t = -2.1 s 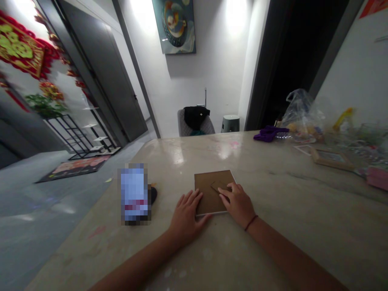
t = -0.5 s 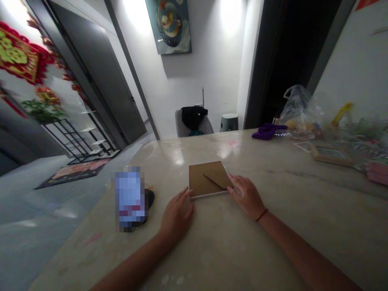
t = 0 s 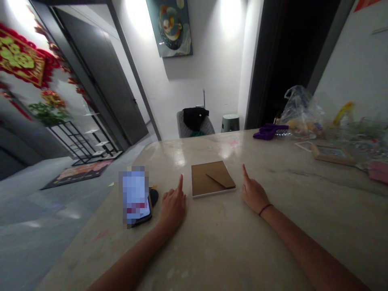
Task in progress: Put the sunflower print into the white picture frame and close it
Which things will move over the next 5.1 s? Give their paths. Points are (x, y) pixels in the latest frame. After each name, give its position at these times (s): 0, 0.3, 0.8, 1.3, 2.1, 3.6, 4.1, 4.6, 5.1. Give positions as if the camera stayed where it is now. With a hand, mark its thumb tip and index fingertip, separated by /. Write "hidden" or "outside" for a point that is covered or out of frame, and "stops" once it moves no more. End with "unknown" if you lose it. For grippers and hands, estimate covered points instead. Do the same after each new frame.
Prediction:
white picture frame: (212, 179) (212, 179) (213, 186) (212, 188) (212, 181) (211, 180) (209, 178) (209, 178) (211, 184)
brown backing board with stand: (212, 178) (212, 178) (213, 186) (212, 187) (211, 179) hidden hidden hidden hidden
left hand: (182, 195)/(180, 176) (184, 194)/(183, 181) (194, 198)/(190, 207) (195, 199)/(191, 208) (200, 205)/(195, 206) (190, 199)/(192, 193) (179, 184)/(180, 205) (176, 185)/(185, 191) (191, 196)/(189, 198)
right hand: (247, 186)/(243, 165) (244, 182)/(241, 169) (226, 188)/(233, 188) (224, 192)/(230, 186) (225, 185)/(229, 172) (226, 195)/(229, 182) (242, 171)/(239, 192) (239, 174)/(237, 187) (231, 189)/(232, 190)

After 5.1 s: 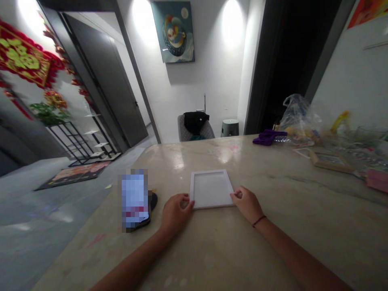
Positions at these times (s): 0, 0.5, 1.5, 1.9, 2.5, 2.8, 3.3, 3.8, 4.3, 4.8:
white picture frame: (212, 189) (212, 190) (210, 187) (204, 189) (186, 182) (202, 188) (218, 195) stops
brown backing board with stand: hidden hidden hidden hidden (186, 181) (202, 186) (218, 194) (217, 197) stops
left hand: (191, 201)/(190, 202) (192, 203)/(192, 194) (198, 209)/(200, 191) (189, 212)/(203, 198) (185, 197)/(180, 188) (197, 204)/(195, 191) (196, 199)/(199, 202) (197, 200)/(200, 207) (195, 203)/(191, 192) (195, 200)/(193, 206)
right hand: (232, 194)/(233, 195) (231, 195)/(232, 197) (222, 200)/(222, 191) (222, 195)/(217, 191) (217, 198)/(214, 195) (218, 198)/(216, 203) (234, 184)/(231, 184) (236, 184)/(232, 186) stops

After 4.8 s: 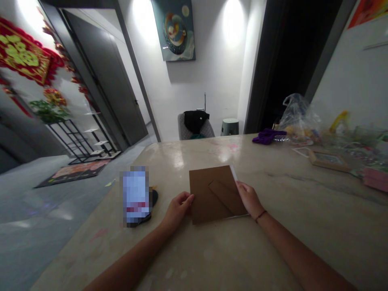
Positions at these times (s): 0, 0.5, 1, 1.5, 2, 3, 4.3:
white picture frame: (219, 194) (227, 192) (219, 195) (220, 195) (220, 195) (214, 193) (214, 194)
brown backing board with stand: (215, 194) (204, 194) (202, 190) (213, 189) (230, 189) (261, 190) (261, 190)
sunflower print: hidden (230, 191) (228, 193) (224, 193) (219, 194) (214, 193) (210, 190)
left hand: (195, 196)/(193, 202) (183, 191)/(184, 197) (180, 191)/(182, 194) (189, 192)/(190, 197) (206, 215)/(204, 215) (204, 214)/(199, 218) (206, 215)/(200, 219)
right hand: (236, 182)/(231, 187) (241, 182)/(239, 180) (239, 184)/(236, 182) (232, 184)/(230, 178) unknown

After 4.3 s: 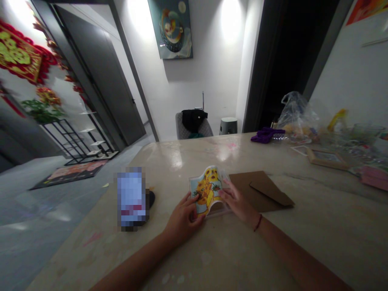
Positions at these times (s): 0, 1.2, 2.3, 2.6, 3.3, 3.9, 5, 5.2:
sunflower print: (207, 192) (207, 182) (207, 182) (202, 177) (205, 181) (211, 183) (219, 194) (219, 199)
left hand: (203, 217)/(198, 222) (190, 198)/(191, 200) (192, 199)/(194, 202) (191, 195)/(195, 197) (189, 193)/(188, 200) (191, 196)/(191, 195) (190, 198)/(191, 208) (189, 198)/(189, 197)
right hand: (220, 191)/(220, 180) (227, 187)/(228, 185) (224, 194)/(218, 191) (221, 193)/(219, 196) (224, 188)/(223, 186) (234, 182)/(233, 181) stops

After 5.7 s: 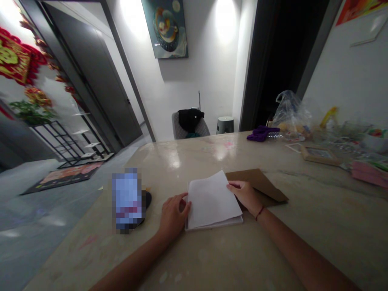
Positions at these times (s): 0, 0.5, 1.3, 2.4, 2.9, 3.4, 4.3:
white picture frame: (212, 205) (212, 206) (209, 203) (209, 199) (206, 192) (206, 190) (210, 190)
brown backing board with stand: (254, 188) (254, 188) (254, 188) (254, 188) (251, 188) (251, 173) (225, 194)
sunflower print: (213, 200) (215, 200) (209, 203) (209, 199) (207, 191) (209, 189) (203, 183)
left hand: (188, 203)/(188, 195) (188, 203)/(188, 196) (188, 203)/(194, 196) (195, 222)/(199, 204) (199, 215)/(190, 196) (196, 214)/(191, 196) (200, 218)/(201, 203)
right hand: (227, 185)/(226, 182) (228, 184)/(225, 180) (215, 203)/(217, 185) (228, 214)/(225, 183) (246, 186)/(249, 181) (255, 172)/(252, 168) (242, 181)/(242, 181)

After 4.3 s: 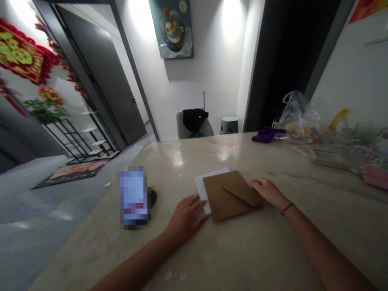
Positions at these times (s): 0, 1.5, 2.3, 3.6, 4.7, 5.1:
white picture frame: (218, 190) (227, 193) (227, 196) (222, 195) (215, 183) (210, 179)
brown backing board with stand: (231, 194) (228, 191) (229, 191) (222, 194) (214, 183) (210, 178)
left hand: (206, 218)/(207, 203) (207, 221)/(210, 203) (208, 225)/(208, 207) (208, 224)/(210, 205) (194, 203)/(195, 205) (187, 198)/(188, 184)
right hand: (248, 182)/(248, 182) (246, 181)/(241, 177) (249, 180)/(244, 177) (227, 195)/(230, 178) (234, 196)/(229, 188) (233, 191)/(229, 174)

